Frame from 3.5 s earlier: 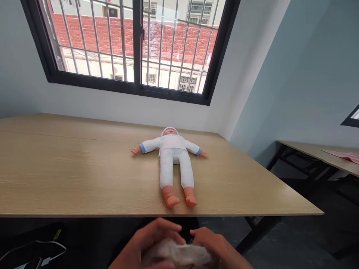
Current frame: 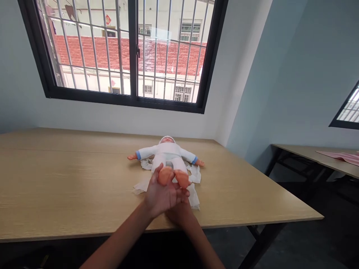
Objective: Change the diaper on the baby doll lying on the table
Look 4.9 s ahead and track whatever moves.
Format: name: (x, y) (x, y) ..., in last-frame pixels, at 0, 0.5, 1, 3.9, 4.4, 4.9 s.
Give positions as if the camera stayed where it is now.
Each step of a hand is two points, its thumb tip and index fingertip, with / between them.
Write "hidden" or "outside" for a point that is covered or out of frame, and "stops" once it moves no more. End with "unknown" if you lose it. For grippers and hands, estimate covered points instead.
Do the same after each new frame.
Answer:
white disposable diaper: hidden (169, 179) (169, 180) (170, 190) (171, 178) (170, 160)
left hand: (165, 163)/(181, 174) (163, 175)/(176, 182) (163, 185)/(180, 189) (159, 183)/(160, 175) (161, 175)/(165, 177) (159, 158)/(160, 161)

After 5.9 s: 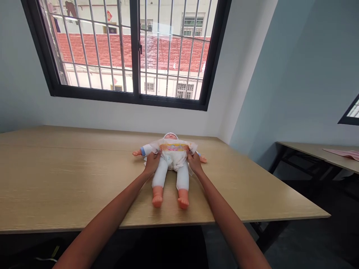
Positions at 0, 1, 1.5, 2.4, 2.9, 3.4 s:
right hand: (187, 149)/(184, 153) (187, 150)/(186, 155) (184, 152)/(185, 157) (196, 152)/(192, 151) unknown

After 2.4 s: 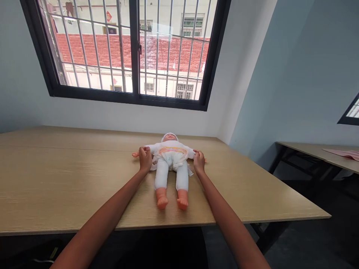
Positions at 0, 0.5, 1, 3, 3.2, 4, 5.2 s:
left hand: (148, 148)/(148, 150) (168, 154)/(167, 152) (169, 154)/(164, 145) unknown

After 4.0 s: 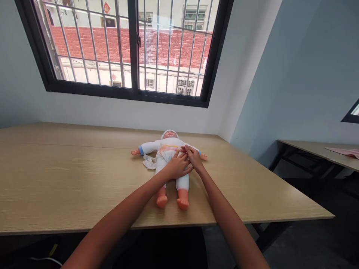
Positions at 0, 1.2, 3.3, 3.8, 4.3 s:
right hand: (185, 145)/(181, 149) (195, 145)/(189, 152) (193, 145)/(188, 152) (193, 146)/(188, 152) (169, 151)/(167, 151)

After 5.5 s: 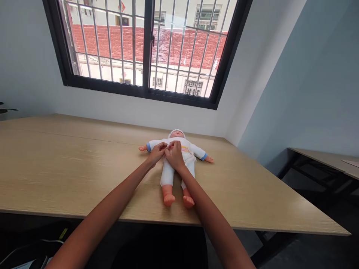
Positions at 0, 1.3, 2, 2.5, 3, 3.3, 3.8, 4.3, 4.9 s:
white disposable diaper: (183, 153) (175, 151) (175, 153) (174, 152) (174, 152) (175, 151) (174, 151) (176, 154) (176, 155)
right hand: (169, 150)/(171, 148) (175, 144)/(175, 142) (179, 147)/(179, 146) (180, 150)/(179, 145) (182, 148)/(179, 144) (182, 148)/(180, 146) (182, 147)/(180, 146) (179, 145)/(178, 146) (181, 144)/(178, 148)

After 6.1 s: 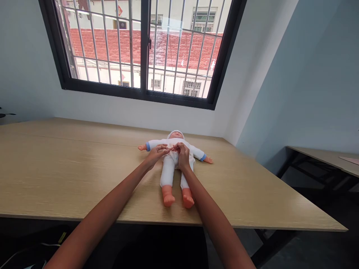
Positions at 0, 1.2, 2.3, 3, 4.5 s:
right hand: (179, 143)/(176, 149) (179, 144)/(176, 149) (175, 145)/(174, 151) (175, 146)/(173, 152) (173, 146)/(170, 154)

